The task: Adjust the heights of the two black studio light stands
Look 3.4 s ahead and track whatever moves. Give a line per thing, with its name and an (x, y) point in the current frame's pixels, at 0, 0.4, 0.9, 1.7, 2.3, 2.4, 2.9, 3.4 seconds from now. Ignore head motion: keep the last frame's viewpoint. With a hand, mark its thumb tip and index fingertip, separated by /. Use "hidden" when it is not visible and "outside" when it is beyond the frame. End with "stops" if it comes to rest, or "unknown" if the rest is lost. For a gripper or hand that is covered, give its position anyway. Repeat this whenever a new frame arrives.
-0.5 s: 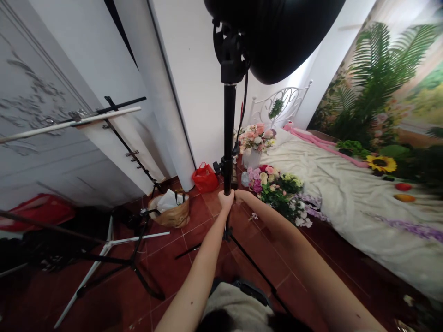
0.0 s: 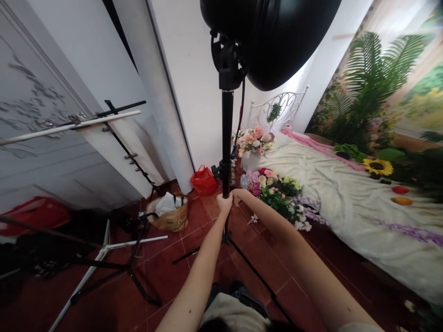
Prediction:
black light stand with dome reflector lamp: (226, 168) (226, 168) (226, 169) (226, 169) (225, 190) stops
left hand: (232, 192)/(231, 197) (232, 193)/(231, 195) (232, 193)/(231, 195) (231, 207)/(227, 201) (226, 210)/(226, 205) (226, 210)/(226, 205) (228, 209)/(227, 201) (230, 207)/(226, 203)
right hand: (225, 196)/(227, 192) (237, 205)/(233, 200) (232, 195)/(235, 179) (220, 178)/(226, 167) (223, 202)/(227, 193) (223, 202)/(226, 193) (226, 206)/(227, 196) (232, 199)/(233, 200)

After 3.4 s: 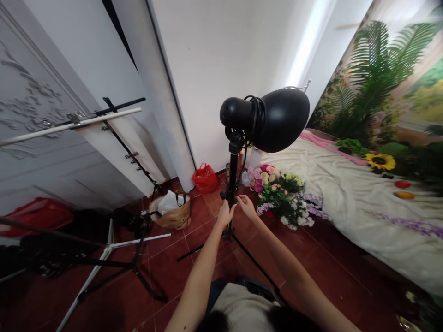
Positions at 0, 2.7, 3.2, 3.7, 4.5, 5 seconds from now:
black light stand with dome reflector lamp: (231, 189) (229, 192) (229, 193) (247, 197) hidden hidden

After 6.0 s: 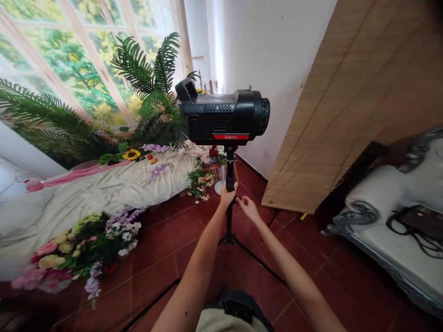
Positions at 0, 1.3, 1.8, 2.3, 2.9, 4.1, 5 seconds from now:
black light stand with red-labelled ZHEYU light: (230, 181) (230, 172) (230, 154) (230, 153) (230, 158) stops
right hand: (237, 198)/(238, 201) (223, 174)/(228, 171) (221, 155)/(227, 151) (222, 154)/(228, 151) (220, 160)/(227, 155) (240, 197)/(239, 199) (241, 198)/(240, 205)

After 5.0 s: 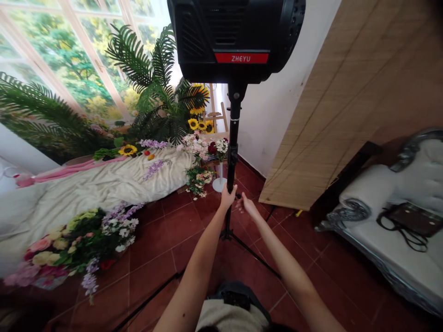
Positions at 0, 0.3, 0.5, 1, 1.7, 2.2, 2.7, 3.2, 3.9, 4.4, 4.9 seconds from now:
black light stand with dome reflector lamp: (148, 301) (148, 301) (148, 301) (148, 301) (148, 301) (148, 301) (148, 301) (148, 301) outside outside outside
left hand: (237, 185)/(234, 187) (237, 185)/(234, 186) (238, 185)/(234, 187) (237, 185)/(234, 186) (234, 191)/(232, 187) (183, 312)/(179, 322) outside outside outside outside outside
right hand: (242, 195)/(240, 202) (238, 197)/(238, 199) (239, 193)/(237, 199) (239, 197)/(246, 199) (241, 199)/(246, 201) (204, 265)/(208, 268) outside outside outside outside outside

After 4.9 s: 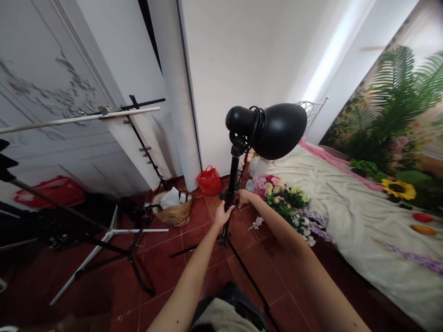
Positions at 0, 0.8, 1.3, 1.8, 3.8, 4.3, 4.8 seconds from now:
black light stand with dome reflector lamp: (230, 192) (231, 191) (232, 190) (231, 190) (234, 170) stops
right hand: (236, 201)/(233, 193) (244, 221)/(240, 206) (246, 221)/(244, 217) (226, 202)/(227, 199) (227, 177)/(230, 173) (227, 180)/(230, 176) (238, 201)/(237, 194)

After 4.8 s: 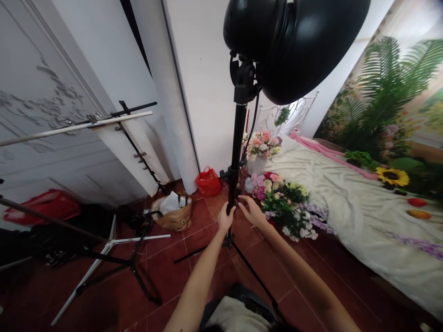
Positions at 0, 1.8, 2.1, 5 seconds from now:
black light stand with dome reflector lamp: (233, 173) (233, 173) (233, 173) (228, 162)
left hand: (235, 208)/(231, 203) (235, 208)/(231, 202) (235, 207)/(232, 202) (244, 222)/(234, 213)
right hand: (241, 204)/(239, 196) (236, 198)/(237, 200) (235, 199)/(237, 203) outside

